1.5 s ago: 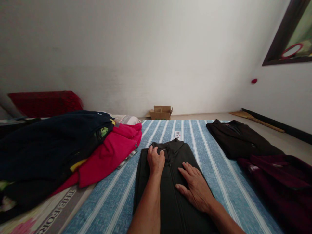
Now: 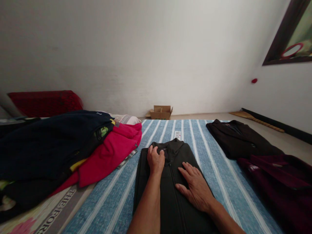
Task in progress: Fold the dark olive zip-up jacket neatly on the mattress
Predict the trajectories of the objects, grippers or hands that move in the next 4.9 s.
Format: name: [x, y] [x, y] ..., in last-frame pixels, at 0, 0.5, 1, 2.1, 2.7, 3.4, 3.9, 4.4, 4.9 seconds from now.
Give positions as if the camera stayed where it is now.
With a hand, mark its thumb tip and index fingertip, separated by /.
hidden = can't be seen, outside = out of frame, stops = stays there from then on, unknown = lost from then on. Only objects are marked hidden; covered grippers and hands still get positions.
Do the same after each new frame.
left hand: [161, 150]/[158, 147] [160, 151]/[157, 147] [160, 151]/[158, 147] [161, 151]/[158, 147] [161, 151]/[158, 147] [160, 151]/[158, 147] [162, 150]/[158, 147] [162, 148]/[155, 144] [144, 160]/[137, 154]

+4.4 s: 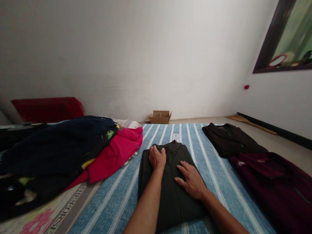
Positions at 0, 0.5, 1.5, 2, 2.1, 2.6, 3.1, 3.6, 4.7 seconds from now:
dark olive zip-up jacket: [171, 183] [171, 183] [173, 184] [173, 183] [173, 183] [164, 190] [162, 198] [162, 196] [166, 194]
left hand: [162, 149]/[155, 146] [146, 160]/[140, 154] [150, 197]/[150, 198] [149, 197]/[149, 195] [149, 198]/[149, 195] [137, 201]/[140, 194] [131, 215]/[133, 212] [127, 212]/[117, 223] [168, 164]/[167, 161]
right hand: [175, 179]/[177, 167] [200, 174]/[200, 167] [197, 177]/[197, 182] [195, 178]/[199, 184] [195, 178]/[199, 183] [194, 189]/[199, 196] [194, 208]/[199, 211] [192, 186]/[196, 195] [185, 159]/[186, 157]

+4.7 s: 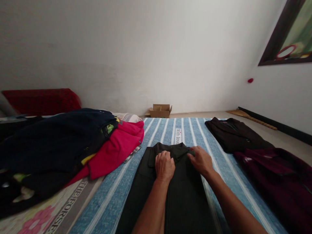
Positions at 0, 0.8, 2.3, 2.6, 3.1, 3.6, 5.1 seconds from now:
left hand: [171, 159]/[171, 156] [174, 161]/[170, 151] [173, 164]/[176, 161] [172, 164]/[176, 161] [172, 165]/[176, 161] [171, 164]/[176, 159] [179, 163]/[179, 159]
right hand: [189, 154]/[189, 152] [184, 156]/[184, 151] [186, 159]/[188, 158] [187, 164]/[187, 157] [185, 163]/[185, 153] [185, 164]/[184, 151] [184, 164]/[184, 149]

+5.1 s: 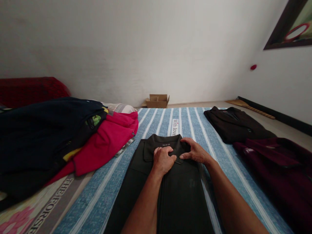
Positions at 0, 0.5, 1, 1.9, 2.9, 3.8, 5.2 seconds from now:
left hand: [175, 156]/[174, 152] [177, 150]/[174, 150] [176, 152]/[175, 151] [177, 152]/[174, 144] [178, 153]/[176, 149] stops

